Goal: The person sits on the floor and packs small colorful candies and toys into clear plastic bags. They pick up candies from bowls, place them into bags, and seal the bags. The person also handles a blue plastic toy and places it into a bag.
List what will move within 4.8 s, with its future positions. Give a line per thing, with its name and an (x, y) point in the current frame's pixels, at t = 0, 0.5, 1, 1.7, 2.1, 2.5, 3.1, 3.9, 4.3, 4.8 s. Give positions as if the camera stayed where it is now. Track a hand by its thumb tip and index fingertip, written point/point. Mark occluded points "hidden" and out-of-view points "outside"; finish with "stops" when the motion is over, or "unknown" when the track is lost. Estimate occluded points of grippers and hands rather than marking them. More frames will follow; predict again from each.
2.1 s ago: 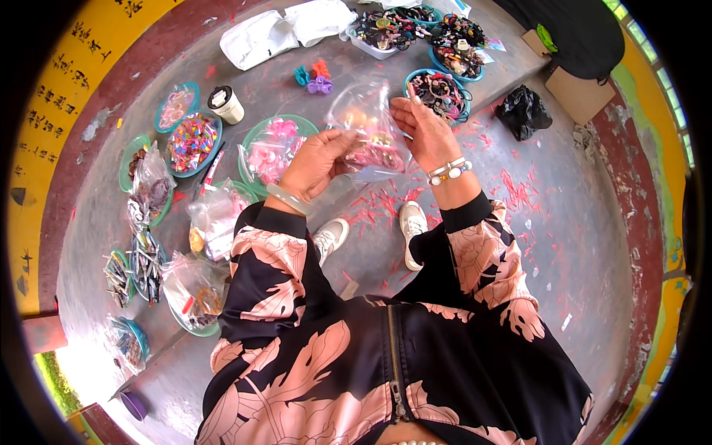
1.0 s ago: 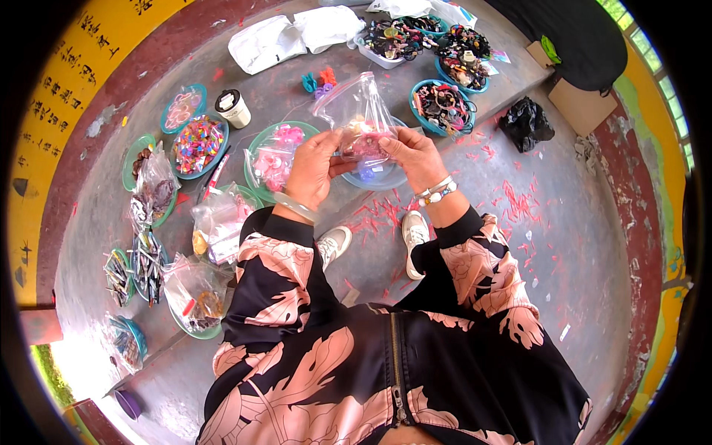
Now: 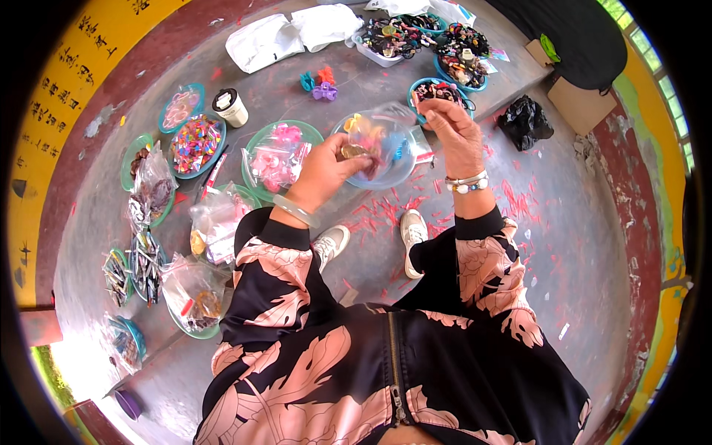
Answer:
clear zip bag with pink and gold trinkets: (376, 140) (382, 164) (382, 161) (389, 152) (389, 150) (391, 129) (391, 126) (384, 143) (384, 149) (379, 160)
left hand: (366, 160)/(361, 148) (370, 182)/(367, 164) (370, 170)/(365, 154) (359, 154)/(365, 138) (352, 145)/(359, 143) (339, 127)/(342, 129) (355, 141)/(355, 147) (347, 128)/(346, 126) (345, 130)/(344, 127) (364, 148)/(362, 145)
right hand: (430, 115)/(428, 104) (412, 169)/(397, 166) (388, 172)/(383, 149) (395, 161)/(390, 133) (396, 159)/(393, 132) (409, 138)/(405, 113) (415, 128)/(409, 112) (402, 138)/(396, 127) (396, 143)/(391, 131) (386, 168)/(384, 144)

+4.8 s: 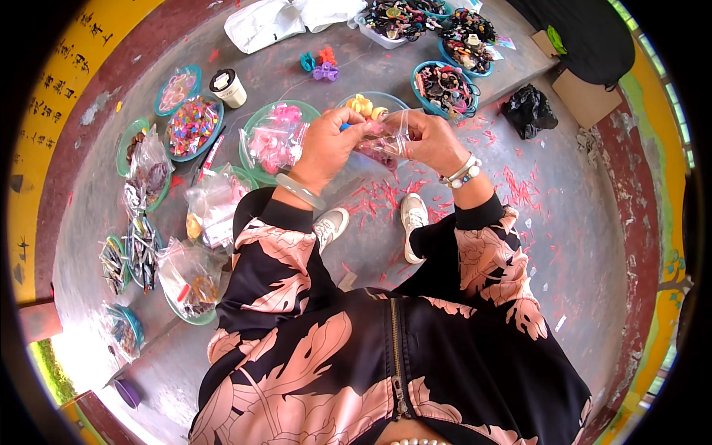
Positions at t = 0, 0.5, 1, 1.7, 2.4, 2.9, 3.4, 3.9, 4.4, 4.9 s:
clear zip bag with pink and gold trinkets: (382, 141) (379, 143) (378, 147) (380, 155) (389, 133) (388, 132) (386, 136) (384, 149) (383, 149) (377, 127)
left hand: (366, 128)/(364, 125) (368, 132)/(365, 132) (367, 128)/(365, 129) (377, 134)/(375, 135) (350, 116)/(354, 118) (351, 114)/(355, 117) (361, 123)/(364, 117) (367, 126)/(364, 127) (369, 120)/(365, 116) (373, 125)/(377, 113)
right hand: (389, 149)/(387, 125) (389, 153)/(385, 129) (393, 158)/(380, 132) (390, 168)/(383, 143) (402, 135)/(392, 119) (398, 137)/(393, 120) (394, 142)/(387, 122) (390, 154)/(388, 141) (387, 151)/(387, 144) (400, 116)/(389, 115)

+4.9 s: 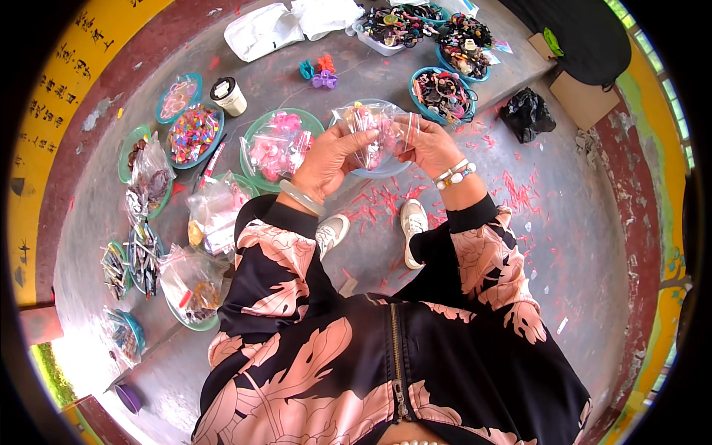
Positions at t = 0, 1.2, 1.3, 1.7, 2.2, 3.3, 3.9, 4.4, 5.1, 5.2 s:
clear zip bag with pink and gold trinkets: (375, 135) (410, 117) (412, 124) (404, 137) (396, 146) (364, 149) (363, 141) (367, 139) (393, 135) (385, 135)
left hand: (371, 133)/(374, 121) (372, 134)/(378, 129) (378, 143)/(381, 138) (371, 147)/(371, 109) (355, 152)/(352, 142) (355, 124)/(360, 129) (344, 116)/(349, 122) (344, 116)/(350, 119) (360, 130)/(368, 120) (354, 123)/(365, 117)
right hand: (397, 124)/(387, 123) (440, 93)/(427, 89) (441, 93)/(428, 88) (423, 110)/(408, 104) (405, 124)/(392, 123) (407, 120)/(399, 109) (391, 125)/(388, 115) (403, 118)/(398, 112) (432, 106)/(424, 107) (431, 106)/(421, 108)

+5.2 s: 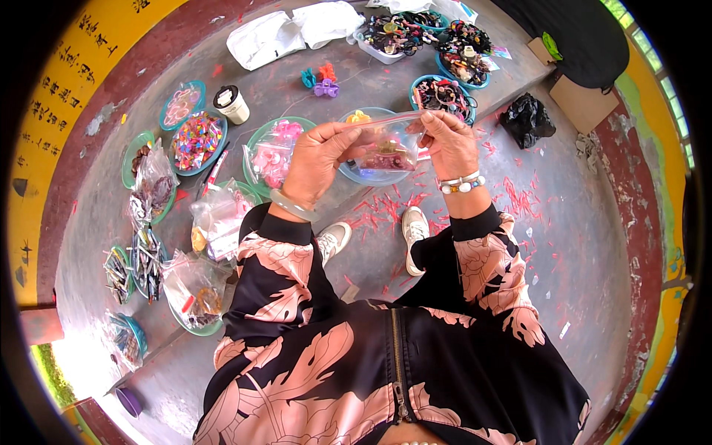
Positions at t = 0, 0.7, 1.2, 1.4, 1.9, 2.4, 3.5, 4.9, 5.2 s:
clear zip bag with pink and gold trinkets: (385, 144) (374, 150) (368, 150) (363, 155) (370, 171) (373, 174) (376, 174) (377, 163) (385, 169)
left hand: (354, 132)/(365, 126) (345, 126)/(355, 125) (341, 129)/(348, 129) (349, 134)/(355, 136) (373, 149)/(376, 150) (374, 152)/(378, 153) (373, 149)/(374, 147) (358, 137)/(360, 140) (373, 156)/(370, 143)
right hand: (429, 114)/(420, 116) (414, 123)/(409, 126) (410, 126)/(404, 124) (404, 133)/(400, 128) (387, 159)/(387, 151) (388, 159)/(387, 152) (393, 157)/(393, 153) (413, 140)/(413, 139) (412, 150)/(414, 149)

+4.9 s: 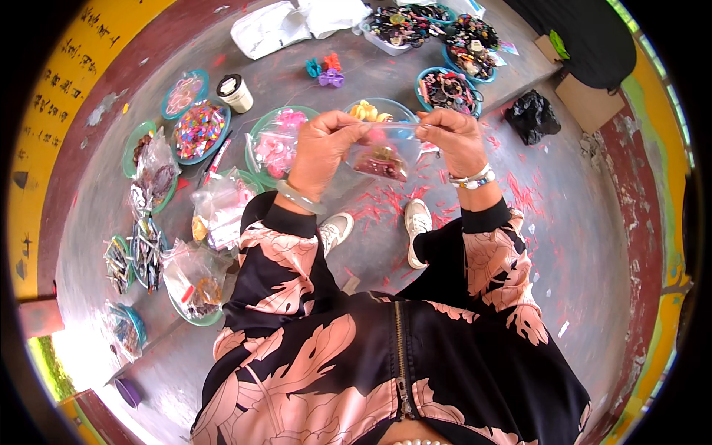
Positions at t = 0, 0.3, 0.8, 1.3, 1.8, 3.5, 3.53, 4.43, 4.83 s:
clear zip bag with pink and gold trinkets: (383, 152) (391, 160) (394, 169) (298, 142) (288, 151) (282, 149) stops
left hand: (364, 126)/(366, 129) (380, 146)/(377, 133) (387, 151)/(383, 149) (296, 122)/(291, 120) (276, 147)/(274, 146) (287, 175)/(282, 153) (288, 174)/(282, 152) (191, 272)/(195, 274) (184, 306)/(185, 304)
right hand: (420, 131)/(420, 130) (419, 141)/(421, 140) (412, 147)/(415, 143) (399, 137)/(396, 133) (389, 148)/(388, 146) (448, 99)/(435, 99) (447, 99)/(434, 100) (466, 94)/(459, 108) (465, 97)/(460, 107)

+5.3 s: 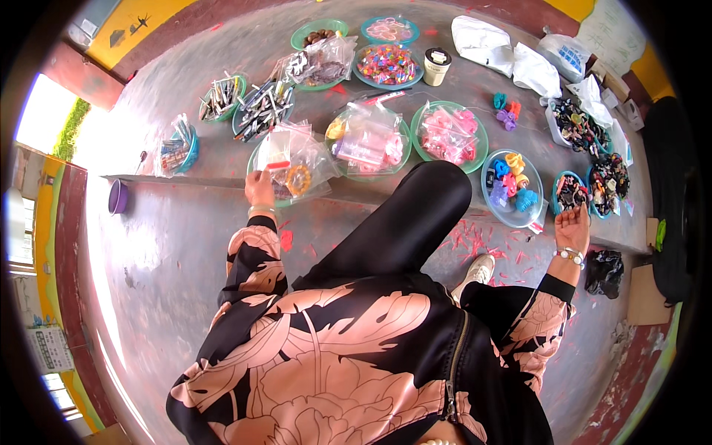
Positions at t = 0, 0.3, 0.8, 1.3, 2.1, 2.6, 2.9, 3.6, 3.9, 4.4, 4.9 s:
stack of small empty zip bags with red strips: (359, 151) (359, 151) (359, 151) (372, 146) (418, 87) (533, 168) stops
left hand: (267, 170)/(264, 173) (316, 178)/(311, 176) (364, 166)/(362, 151) (359, 155)/(358, 157) (408, 84)/(405, 88) (525, 173)/(522, 174) (530, 178)/(528, 181) (527, 179)/(527, 182) (530, 181)/(529, 182) (527, 179)/(529, 181) (524, 181)/(524, 183)
right hand: (585, 204)/(577, 211) (581, 202)/(574, 210) (578, 202)/(571, 210) (573, 199)/(566, 208) (570, 196)/(563, 203) (529, 193)/(535, 184) (526, 188)/(533, 186) (531, 191)/(531, 190) (530, 193)/(529, 195) stops

